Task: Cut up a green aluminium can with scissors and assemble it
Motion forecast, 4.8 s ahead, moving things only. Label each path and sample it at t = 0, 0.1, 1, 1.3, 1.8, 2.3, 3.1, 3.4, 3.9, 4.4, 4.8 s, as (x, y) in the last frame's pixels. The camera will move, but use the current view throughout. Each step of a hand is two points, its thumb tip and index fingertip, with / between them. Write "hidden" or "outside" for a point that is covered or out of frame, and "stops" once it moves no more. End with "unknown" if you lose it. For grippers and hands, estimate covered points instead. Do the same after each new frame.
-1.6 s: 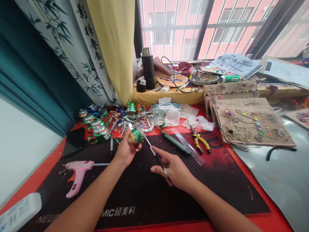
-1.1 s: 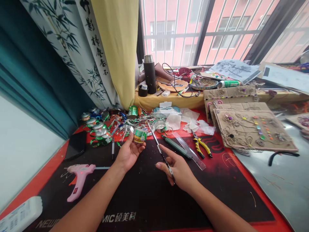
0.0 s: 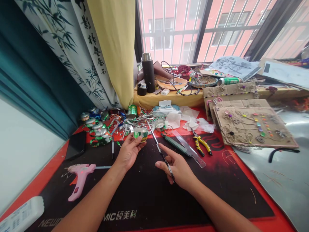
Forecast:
left hand: (142, 136)/(137, 134) (142, 137)/(137, 135) (146, 140)/(137, 127) (147, 141)/(137, 127) (146, 141)/(136, 128) (145, 140)/(137, 127) (146, 140)/(138, 127) (146, 140)/(139, 128) (147, 140)/(140, 128) (146, 139)/(139, 128) (142, 135)/(139, 131)

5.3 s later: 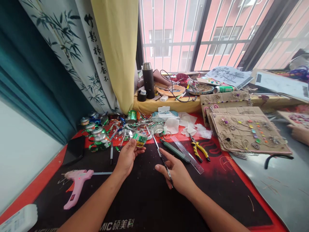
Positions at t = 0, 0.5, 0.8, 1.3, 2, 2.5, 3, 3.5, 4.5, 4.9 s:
black-handled scissors: (162, 159) (162, 159) (162, 159) (162, 158) (161, 158) (160, 158) (161, 158) (155, 163) (159, 176) (159, 176)
left hand: (135, 138)/(140, 143) (137, 139)/(140, 143) (140, 140)/(138, 140) (142, 146)/(135, 136) (130, 134)/(139, 138) (137, 138)/(137, 139) (141, 141)/(136, 134) (139, 141)/(138, 136) (144, 143)/(141, 137) (144, 144)/(141, 137)
right hand: (154, 164)/(158, 149) (154, 164)/(158, 149) (154, 164)/(159, 148) (155, 164)/(159, 148) (154, 166)/(158, 149) (154, 168)/(157, 150) (153, 168)/(157, 149) (151, 183)/(151, 157) (184, 150)/(188, 149) (181, 151)/(183, 146)

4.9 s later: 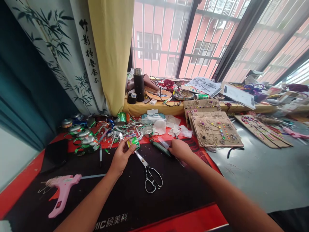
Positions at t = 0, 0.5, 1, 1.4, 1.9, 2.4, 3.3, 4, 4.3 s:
green and yellow can section: (134, 143) (133, 143) (135, 143) (138, 145) (139, 146) stops
clear plastic ruler: (171, 151) (174, 158) (152, 156) (153, 158) (151, 156) stops
left hand: (136, 144)/(132, 138) (135, 143)/(131, 138) (134, 143)/(134, 139) (138, 143)/(137, 140) (141, 150)/(139, 140) (141, 150)/(139, 140) stops
right hand: (168, 149)/(170, 145) (172, 148)/(175, 151) (151, 156)/(149, 158) (150, 155)/(151, 159) (153, 159)/(153, 160) (153, 156)/(154, 157) stops

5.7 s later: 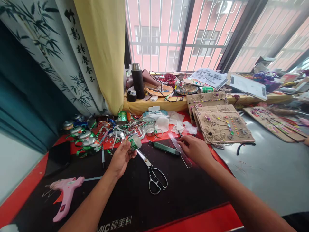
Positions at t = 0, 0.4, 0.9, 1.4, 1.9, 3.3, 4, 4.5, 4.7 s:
green and yellow can section: (135, 143) (131, 141) (130, 143) (129, 143) (130, 147) hidden hidden (133, 149) (133, 149)
black-handled scissors: (152, 172) (148, 166) (152, 165) (155, 164) (158, 167) (157, 144) (156, 145) stops
green and silver can bottom: (150, 130) (150, 130) (150, 130) (150, 130) (150, 130) (150, 129) (149, 128) (142, 127) (139, 128)
left hand: (130, 141)/(132, 144) (134, 142)/(129, 138) (134, 146)/(129, 133) (134, 144)/(128, 134) (133, 150)/(129, 137) (149, 134)/(146, 126) (150, 132)/(146, 125) (144, 133)/(140, 123) (144, 134)/(137, 123)
right hand: (178, 142)/(178, 143) (146, 188)/(147, 170) (158, 181)/(151, 169) (162, 181)/(153, 170) (160, 184)/(153, 172) (156, 158)/(154, 152) (155, 160)/(153, 154) stops

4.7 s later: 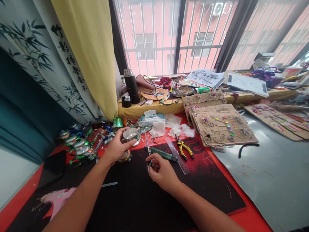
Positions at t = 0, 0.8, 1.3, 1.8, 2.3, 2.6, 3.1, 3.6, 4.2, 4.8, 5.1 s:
black-handled scissors: (149, 151) (144, 174) (148, 173) (149, 163) (146, 162) (145, 165) stops
green and silver can bottom: (130, 134) (135, 151) (136, 153) (127, 147) (123, 146) (122, 146) stops
left hand: (137, 139)/(131, 129) (136, 153)/(137, 146) (141, 157)/(139, 148) (135, 152)/(128, 139) (131, 150)/(124, 136) (131, 150)/(123, 139) (130, 149)/(122, 137) stops
right hand: (149, 169)/(146, 163) (138, 183)/(138, 157) (136, 178)/(139, 155) (140, 169)/(146, 150) (140, 173)/(144, 152) (138, 179)/(142, 154) (136, 185)/(140, 157) (138, 182)/(141, 157) (138, 181)/(142, 156) (142, 179)/(141, 156) (141, 181)/(141, 156)

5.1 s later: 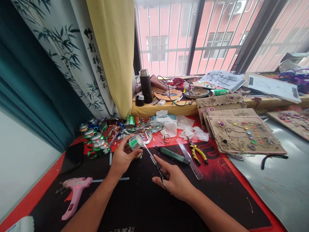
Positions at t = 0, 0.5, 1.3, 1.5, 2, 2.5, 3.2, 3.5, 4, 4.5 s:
left hand: (142, 148)/(135, 136) (140, 145)/(134, 137) (135, 142)/(135, 141) (136, 142)/(135, 143) (134, 140)/(134, 137) (138, 142)/(134, 133) (133, 140)/(132, 132) (132, 139)/(131, 132) (135, 141)/(132, 133) (132, 140)/(131, 133)

